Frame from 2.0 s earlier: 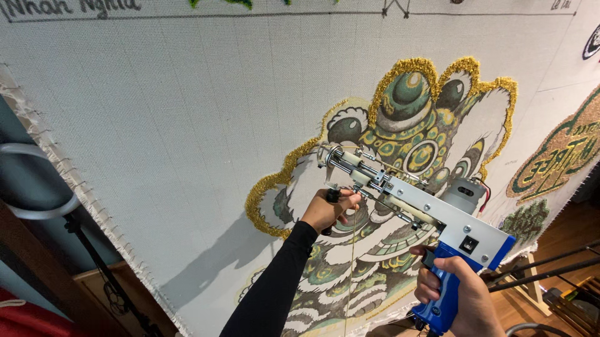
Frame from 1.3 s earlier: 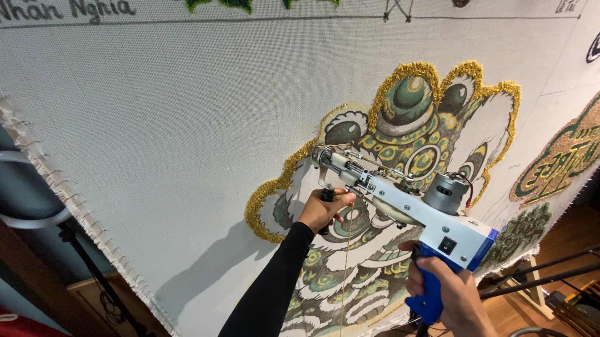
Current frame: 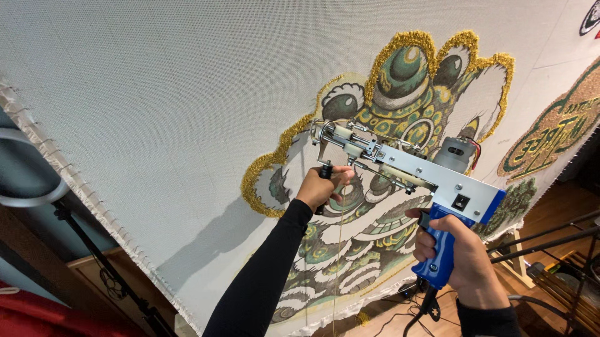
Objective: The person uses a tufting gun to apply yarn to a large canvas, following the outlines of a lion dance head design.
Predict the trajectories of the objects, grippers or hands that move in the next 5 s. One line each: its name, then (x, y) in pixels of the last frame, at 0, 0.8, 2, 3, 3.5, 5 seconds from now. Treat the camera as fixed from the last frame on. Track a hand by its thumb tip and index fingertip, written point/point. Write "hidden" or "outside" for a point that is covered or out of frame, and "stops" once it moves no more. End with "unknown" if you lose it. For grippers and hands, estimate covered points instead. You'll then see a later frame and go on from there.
blue and silver tufting gun: (427, 174) (396, 162) (403, 154) (400, 154) (417, 158) (428, 177)
left hand: (351, 172)/(351, 171) (326, 157)/(323, 158) (336, 145)/(333, 146) (337, 136)/(336, 132) (348, 138)/(344, 130) (352, 172)/(350, 175)
right hand: (433, 223)/(407, 216) (387, 205)/(378, 207) (397, 198)/(385, 196) (399, 197)/(394, 190) (412, 203)/(402, 188) (433, 228)/(410, 218)

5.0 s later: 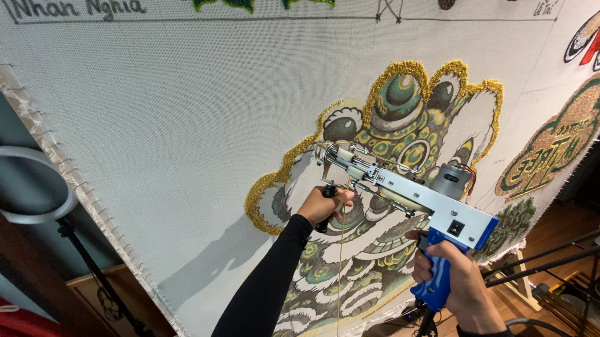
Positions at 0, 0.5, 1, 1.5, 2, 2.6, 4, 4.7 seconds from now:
blue and silver tufting gun: (424, 198) (393, 186) (393, 182) (395, 178) (395, 176) (395, 173) (444, 204) (425, 197)
left hand: (351, 193)/(350, 196) (331, 179)/(331, 177) (329, 174)/(325, 175) (331, 169)/(328, 170) (333, 164)/(332, 164) (334, 159)/(335, 158) (366, 187)/(370, 189) (353, 192)/(354, 193)
right hand: (430, 249)/(408, 238) (388, 230)/(375, 226) (386, 226)/(374, 222) (388, 223)/(375, 220) (391, 220)/(380, 216) (392, 215)/(387, 211) (454, 258)/(430, 245) (431, 248)/(410, 239)

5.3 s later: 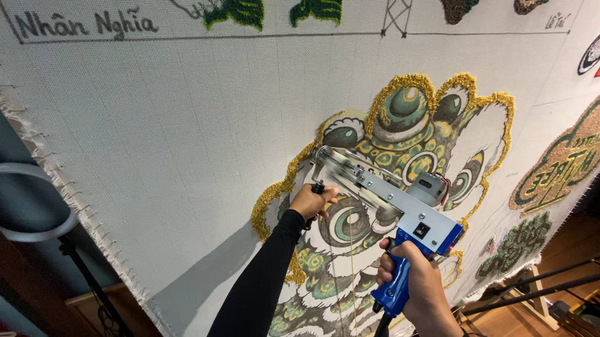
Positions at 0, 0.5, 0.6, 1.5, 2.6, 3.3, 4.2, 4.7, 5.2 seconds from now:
blue and silver tufting gun: (401, 202) (403, 196) (401, 196) (402, 189) (412, 180) (436, 187) (441, 226) (432, 217) (410, 211)
left hand: (336, 189)/(333, 190) (338, 183)/(337, 185) (337, 183)/(336, 185) (340, 174)/(339, 176) (342, 164)/(340, 168) (361, 171)/(359, 162) (365, 207)/(370, 210) (362, 203)/(362, 207) (348, 193)/(347, 190)
right hand: (394, 249)/(383, 244) (397, 242)/(385, 238) (397, 243)/(386, 238) (400, 234)/(390, 229) (406, 226)/(397, 222) (436, 240)/(414, 225) (449, 282)/(425, 266) (438, 271)/(415, 258) (408, 259)/(398, 243)

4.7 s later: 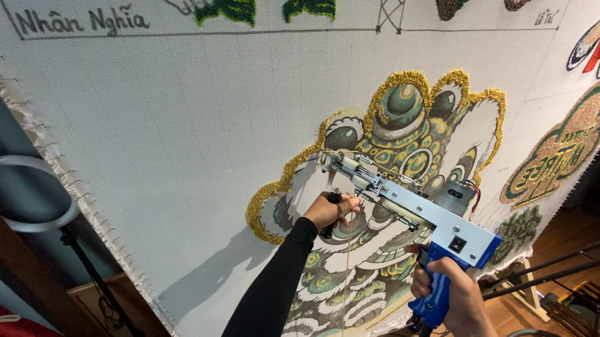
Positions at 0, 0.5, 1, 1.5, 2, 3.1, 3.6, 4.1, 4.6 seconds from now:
blue and silver tufting gun: (426, 212) (405, 206) (399, 194) (399, 188) (401, 187) (451, 206) (436, 215) (428, 207) (395, 198)
left hand: (357, 199)/(357, 202) (344, 189)/(343, 186) (336, 178)/(335, 181) (336, 174)/(336, 176) (336, 168)/(338, 169) (373, 187)/(378, 189) (361, 203)/(364, 206) (358, 197)/(358, 201) (339, 181)/(336, 180)
right hand: (431, 264)/(409, 252) (402, 253)/(393, 238) (393, 239)/(382, 235) (396, 232)/(385, 230) (396, 229)/(387, 223) (467, 257)/(442, 237) (448, 265)/(426, 251) (437, 257)/(418, 243) (393, 237)/(387, 233)

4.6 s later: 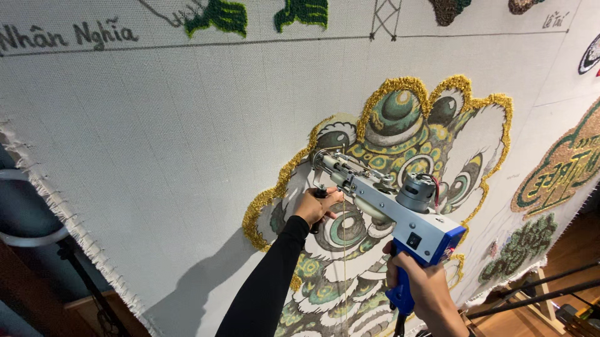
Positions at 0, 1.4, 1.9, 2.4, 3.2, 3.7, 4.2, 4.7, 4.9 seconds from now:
blue and silver tufting gun: (397, 212) (445, 230) (438, 224) (400, 211) (396, 208) (415, 210) (473, 234) (349, 243) (326, 255)
left hand: (340, 194)/(337, 192) (370, 214)/(370, 216) (365, 209)/(365, 212) (346, 191)/(347, 193) (341, 185)/(341, 183) (346, 189)/(349, 183) (382, 212)/(388, 216) (289, 259)/(291, 259) (274, 279)/(277, 281)
right hand: (395, 255)/(389, 250) (460, 287)/(435, 268) (446, 277)/(424, 260) (409, 247)/(405, 238) (404, 241)/(399, 231) (417, 255)/(408, 233) (496, 291)/(461, 264) (398, 202)/(392, 192) (337, 184)/(339, 182)

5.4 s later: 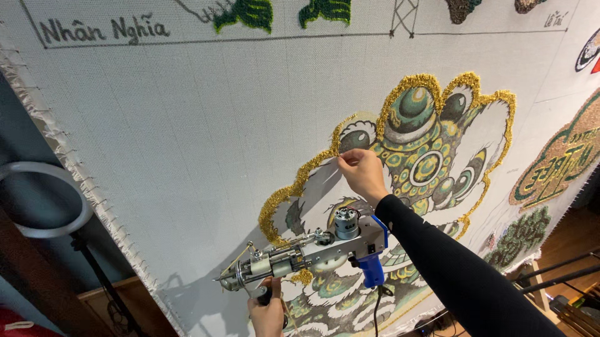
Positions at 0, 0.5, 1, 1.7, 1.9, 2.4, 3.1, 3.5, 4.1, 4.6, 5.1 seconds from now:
blue and silver tufting gun: (328, 253) (330, 258) (362, 267) (464, 260) (465, 266) (449, 255) (444, 216) (449, 216) (464, 204) (463, 203) (457, 199)
left hand: (277, 278)/(277, 280) (278, 283)/(278, 286) (302, 281)/(302, 280) (326, 157)/(315, 161) (320, 151)/(308, 156) (323, 169)/(315, 181) (370, 214)/(369, 208) (370, 212)/(370, 207) (378, 213)/(377, 208) (373, 211)/(376, 214) (369, 209)/(369, 211)
right hand: (338, 159)/(341, 159) (350, 183)/(350, 190) (395, 292)/(390, 297) (473, 297)/(458, 293) (477, 304)/(465, 298) (457, 288)/(448, 286) (453, 254)/(443, 260) (456, 252)/(447, 254) (491, 242)/(479, 252) (488, 240)/(473, 247) (480, 233)/(465, 239)

